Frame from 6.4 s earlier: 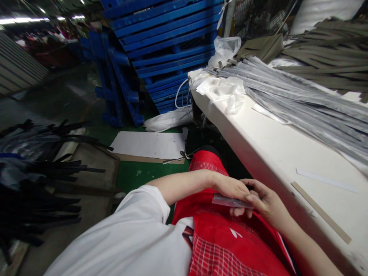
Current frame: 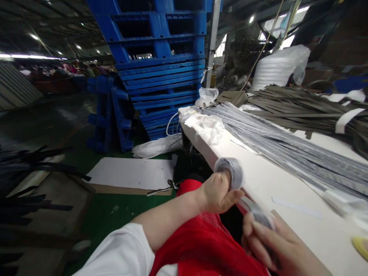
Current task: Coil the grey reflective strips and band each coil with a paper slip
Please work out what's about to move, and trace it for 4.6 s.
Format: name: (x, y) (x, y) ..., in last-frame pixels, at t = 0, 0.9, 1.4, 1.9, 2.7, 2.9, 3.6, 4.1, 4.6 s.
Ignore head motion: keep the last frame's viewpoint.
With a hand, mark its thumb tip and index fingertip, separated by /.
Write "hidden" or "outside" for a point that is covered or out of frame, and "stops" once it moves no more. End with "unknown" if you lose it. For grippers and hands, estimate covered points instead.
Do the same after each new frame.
grey reflective strip: (233, 178) (248, 237) hidden hidden (241, 260) (238, 261) (245, 269) (243, 267) (248, 260)
brown-backed paper slip: (284, 223) (284, 223) (295, 218) (310, 213) (260, 260) (249, 248) (259, 240) (255, 240) (254, 241)
left hand: (246, 193)/(240, 179) (254, 213)/(256, 222) unknown
right hand: (245, 222)/(238, 237) (252, 230)/(247, 236) (305, 243)/(298, 236) (316, 242)/(303, 237) (264, 272)/outside (252, 258)/(258, 269) (259, 235)/(261, 260) (250, 237)/(252, 243) (252, 248)/(250, 244)

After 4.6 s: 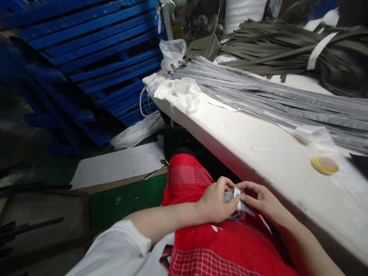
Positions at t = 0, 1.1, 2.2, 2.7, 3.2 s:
grey reflective strip: (235, 205) (238, 208) hidden hidden (268, 196)
brown-backed paper slip: (237, 195) (240, 201) hidden hidden (265, 196)
left hand: (239, 198)/(234, 188) (246, 212)/(237, 195) unknown
right hand: (238, 197)/(236, 193) (238, 198)/(241, 202) outside unknown

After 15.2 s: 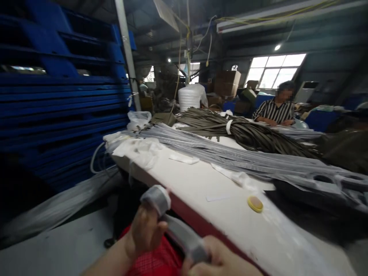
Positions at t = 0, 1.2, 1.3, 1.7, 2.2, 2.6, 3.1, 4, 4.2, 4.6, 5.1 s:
grey reflective strip: (167, 215) (192, 228) (192, 238) outside outside outside outside outside outside outside outside
white paper slip: (220, 197) (220, 197) (220, 197) (220, 197) (220, 197) (214, 192) (202, 257) outside outside outside outside
left hand: (169, 227)/(171, 207) (190, 207)/(191, 249) (186, 206)/(192, 253) (200, 236)/(207, 236) (199, 260)/(201, 272) (199, 261)/(202, 273) (198, 258)/(201, 271) (198, 262)/outside (204, 275)/outside outside/(208, 275) (199, 268)/(196, 263)
right hand: (188, 269)/outside (206, 220)/(203, 220) (202, 233)/(196, 233) (198, 272)/outside (214, 200)/(217, 194) (216, 194)/(215, 193) (212, 265)/(205, 239) (201, 263)/(202, 268) (199, 261)/(205, 270) (196, 266)/(196, 270) (199, 267)/(200, 271)

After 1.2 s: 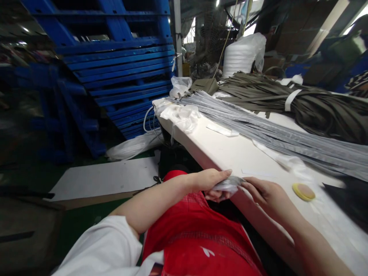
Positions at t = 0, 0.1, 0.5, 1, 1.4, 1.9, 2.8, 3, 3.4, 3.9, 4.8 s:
grey reflective strip: (228, 185) (228, 191) (226, 219) (221, 228) (218, 228) (218, 227) (222, 232) (226, 234) (228, 229) (225, 224) (244, 212)
white paper slip: (257, 175) (257, 175) (257, 175) (257, 175) (254, 165) (239, 206) (228, 220) (231, 224) (231, 220) (227, 219) (245, 208)
left hand: (231, 168)/(227, 198) (225, 167)/(229, 200) (235, 193)/(239, 196) (227, 208)/(227, 216) (227, 209)/(228, 217) (226, 207)/(226, 216) (228, 209)/(228, 221) (232, 218)/(232, 226) (232, 222)/(235, 221) (227, 214)/(225, 210) (251, 207)/(246, 207)
right hand: (244, 184)/(238, 184) (240, 191)/(231, 190) (227, 215)/(230, 223) (249, 174)/(254, 169) (254, 169)/(253, 168) (245, 215)/(240, 197) (231, 210)/(231, 215) (229, 209)/(232, 217) (226, 211)/(223, 214) (228, 213)/(227, 215) (321, 238)/(312, 219)

